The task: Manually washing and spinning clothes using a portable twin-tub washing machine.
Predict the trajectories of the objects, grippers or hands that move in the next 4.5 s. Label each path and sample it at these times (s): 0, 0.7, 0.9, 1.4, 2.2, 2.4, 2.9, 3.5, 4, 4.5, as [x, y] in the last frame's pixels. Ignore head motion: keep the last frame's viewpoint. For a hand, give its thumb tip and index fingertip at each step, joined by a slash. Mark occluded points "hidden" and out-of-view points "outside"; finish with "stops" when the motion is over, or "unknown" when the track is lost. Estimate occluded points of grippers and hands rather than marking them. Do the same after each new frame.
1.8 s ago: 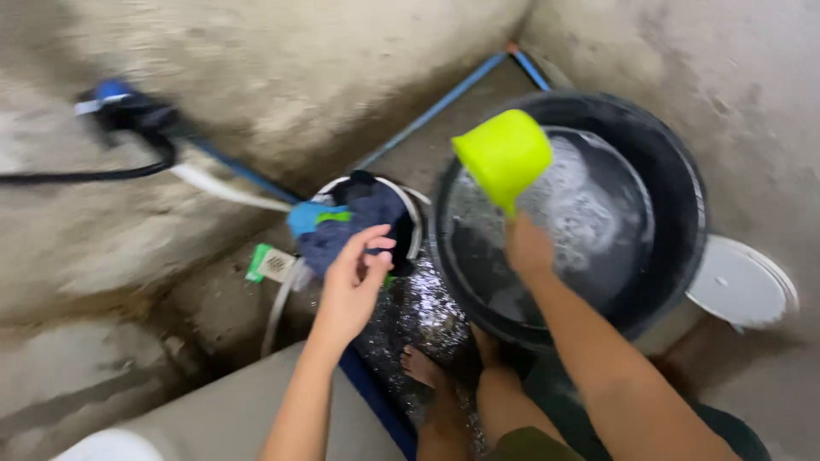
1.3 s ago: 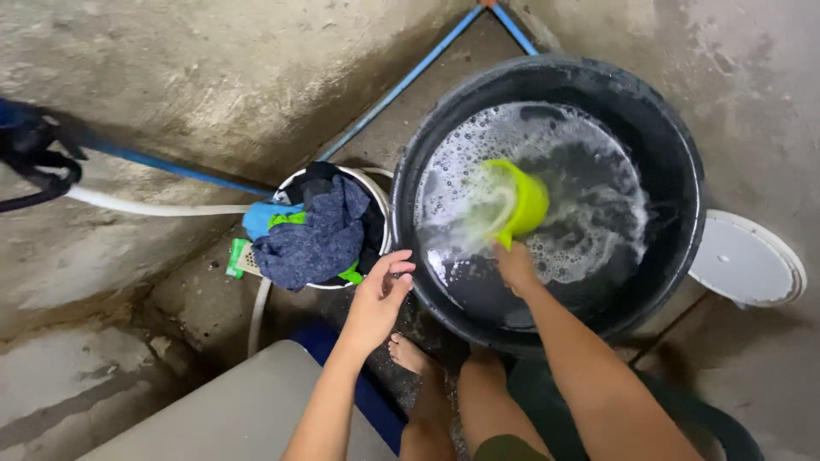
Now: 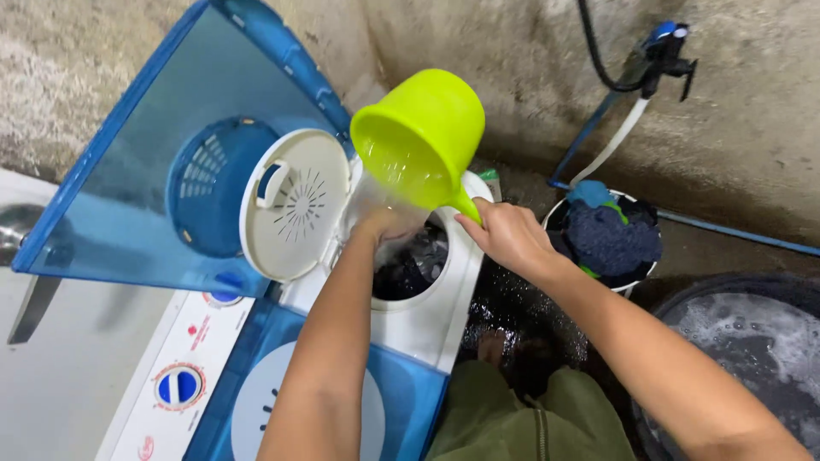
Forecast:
lime green water dipper: [419, 141] [494, 124] [688, 185] [781, 394] [711, 313] [724, 268] [581, 128] [415, 151] [407, 158] [721, 226]
left hand: [417, 236]/[415, 220] [420, 200]/[414, 205] [476, 181]/[453, 195] [659, 253]/[673, 239] [645, 282]/[652, 269] [626, 264]/[629, 250] [503, 196]/[506, 195] [411, 238]/[405, 228] [420, 226]/[422, 226] [549, 209]/[547, 206]
right hand: [460, 221]/[477, 221] [491, 206]/[496, 201] [640, 236]/[631, 243] [729, 397]/[742, 412] [692, 342]/[672, 355] [699, 313]/[680, 331] [567, 221]/[573, 236] [447, 231]/[466, 232] [448, 232]/[451, 223] [676, 263]/[662, 276]

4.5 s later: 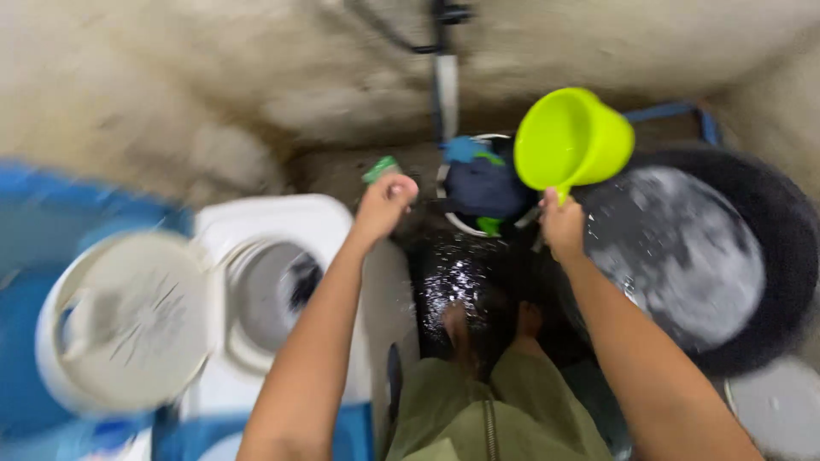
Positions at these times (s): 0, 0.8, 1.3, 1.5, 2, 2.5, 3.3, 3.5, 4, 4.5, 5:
lime green water dipper: [571, 141] [629, 264] [582, 223] [559, 200] [378, 169] [271, 166] [431, 106] [519, 127] [668, 243] [619, 265] [556, 210]
left hand: [414, 191]/[413, 189] [559, 230]/[559, 226] [546, 227]/[545, 222] [516, 216]/[516, 211] [387, 224]/[386, 230] [304, 231]/[297, 228] [296, 186]/[305, 208] [316, 165]/[333, 195] [516, 221]/[518, 209] [547, 222]/[547, 218] [509, 232]/[511, 225]
right hand: [548, 189]/[545, 205] [614, 267]/[614, 276] [601, 245]/[590, 262] [581, 237]/[574, 253] [419, 247]/[428, 248] [317, 250]/[335, 240] [432, 178]/[429, 185] [517, 181]/[507, 191] [643, 265]/[646, 268] [598, 271]/[593, 287] [581, 255]/[578, 273]

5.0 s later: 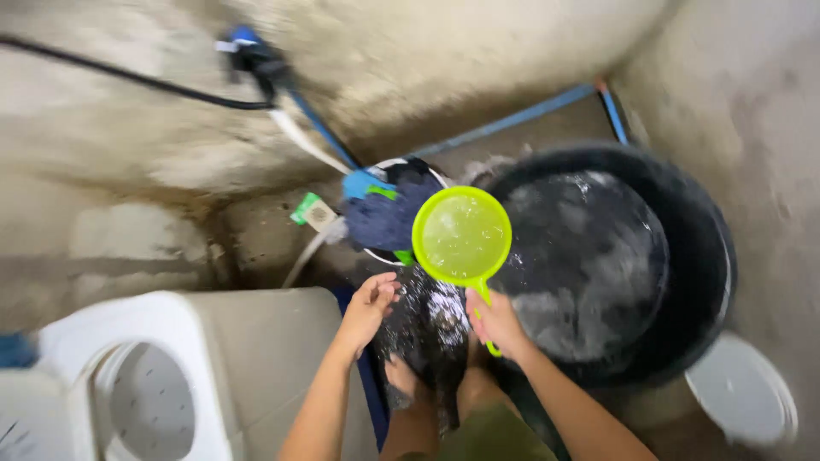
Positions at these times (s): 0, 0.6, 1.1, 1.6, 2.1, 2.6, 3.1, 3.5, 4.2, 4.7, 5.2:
lime green water dipper: [461, 238] [178, 263] [89, 309] outside outside stops
dark blue heathered garment: [384, 218] [384, 218] [384, 218] [384, 218] [384, 218] [384, 218] [384, 218] [398, 227] [336, 233] outside outside
left hand: [390, 287]/[395, 276] [210, 352]/[198, 346] [172, 349]/[167, 338] outside outside [136, 398]/[144, 375] [295, 283]/[298, 272] [314, 295]/[316, 286] [336, 282]/[290, 251] outside outside
right hand: [470, 294]/[471, 312] [193, 388]/[214, 369] [109, 434]/[107, 412] outside outside [307, 283]/[312, 274] [384, 242]/[353, 225] [399, 236]/[376, 233] [343, 227]/[339, 202] outside outside

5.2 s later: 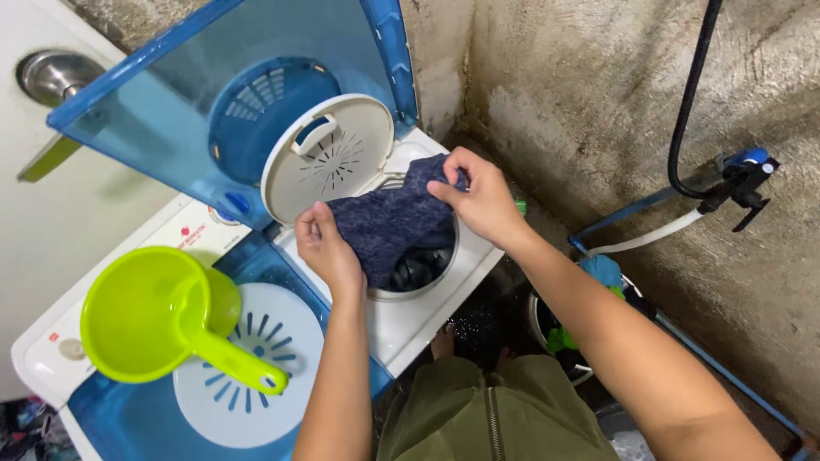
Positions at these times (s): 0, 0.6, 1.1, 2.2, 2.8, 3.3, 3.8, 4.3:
dark blue heathered garment: [391, 220] [402, 244] stops
white flexible water hose: [647, 239] [647, 239] [647, 239] [724, 302] [643, 259] [669, 227] [651, 219] [552, 294]
left hand: [322, 203]/[327, 207] [393, 222]/[361, 202] [490, 200]/[474, 172] [539, 238]/[534, 213] [624, 308]/[620, 293] [633, 238]/[630, 230] [529, 197]/[544, 211] [500, 153]/[508, 155]
right hand: [433, 185]/[458, 180] [527, 221]/[527, 208] [644, 226]/[674, 224] [714, 309]/[722, 319] [732, 210]/[697, 203] [557, 288]/[567, 261] [675, 240]/[658, 230] [621, 305]/[606, 305]

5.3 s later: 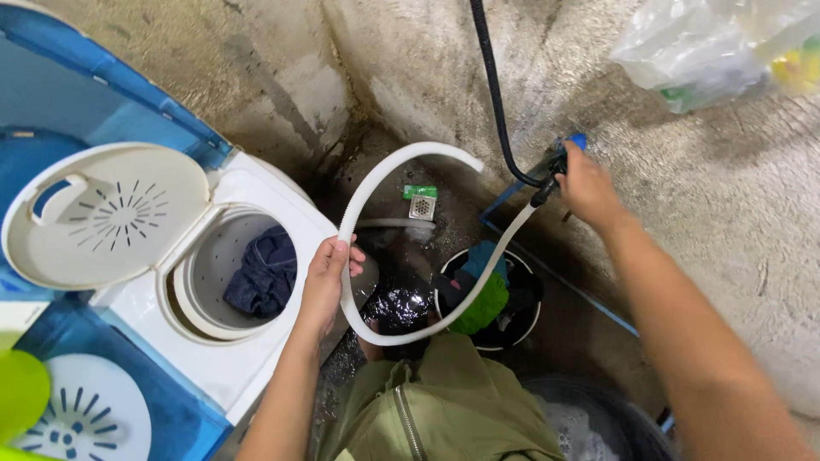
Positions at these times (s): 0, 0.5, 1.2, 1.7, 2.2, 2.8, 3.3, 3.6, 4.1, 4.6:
white flexible water hose: [352, 314] [334, 312] [299, 374] [269, 422] [226, 446] [266, 425] [321, 386] [273, 415] [239, 426] [242, 424]
black faucet lever: [568, 154] [564, 191] stops
left hand: [341, 243]/[358, 240] [329, 300]/[337, 292] [230, 314]/[235, 300] [239, 300]/[240, 298] [227, 284]/[234, 276] [213, 287]/[224, 282] [238, 325]/[246, 322] [223, 362]/[228, 340] [184, 376]/[199, 351] [186, 371]/[202, 345]
right hand: [558, 174]/[573, 141] [433, 201]/[430, 190] [262, 369]/[275, 371] [216, 388]/[211, 360] [193, 396]/[186, 371] [224, 374]/[217, 349] [236, 360]/[235, 348] [223, 288]/[227, 300] [222, 274]/[227, 293] [230, 274]/[233, 292]

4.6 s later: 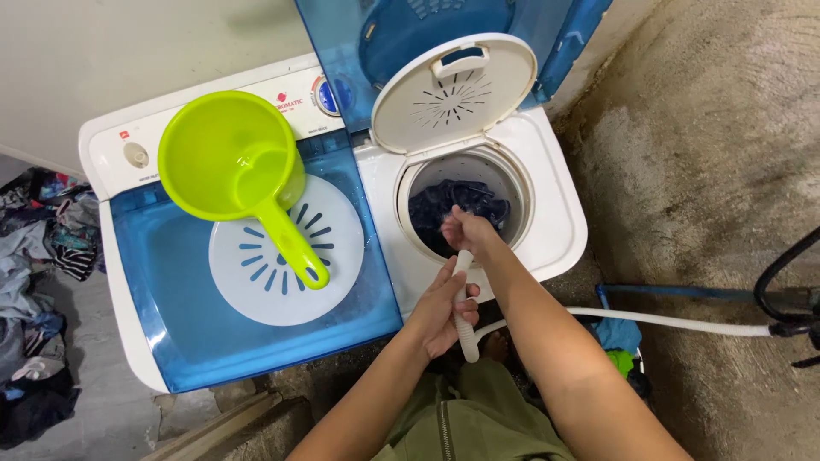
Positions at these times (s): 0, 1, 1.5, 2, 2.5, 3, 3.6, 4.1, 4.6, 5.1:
white flexible water hose: [471, 351] [524, 327] [581, 331] [556, 325] [565, 319] [542, 331] [545, 317] [543, 330] [526, 322] [558, 316]
left hand: [460, 274]/[456, 256] [486, 219]/[496, 223] [517, 205]/[514, 223] [495, 215]/[500, 218] [462, 219]/[467, 206] [453, 218]/[442, 193] [454, 222]/[459, 200] [484, 221]/[489, 220] [469, 203]/[468, 226] [451, 193]/[459, 217]
right hand: [457, 204]/[451, 221] [506, 263]/[511, 241] [550, 254]/[553, 241] [573, 243]/[574, 234] [567, 244]/[571, 234] [548, 239]/[553, 227] [539, 237]/[541, 226] [518, 244]/[518, 236] [512, 262]/[512, 251] [563, 245]/[569, 240]

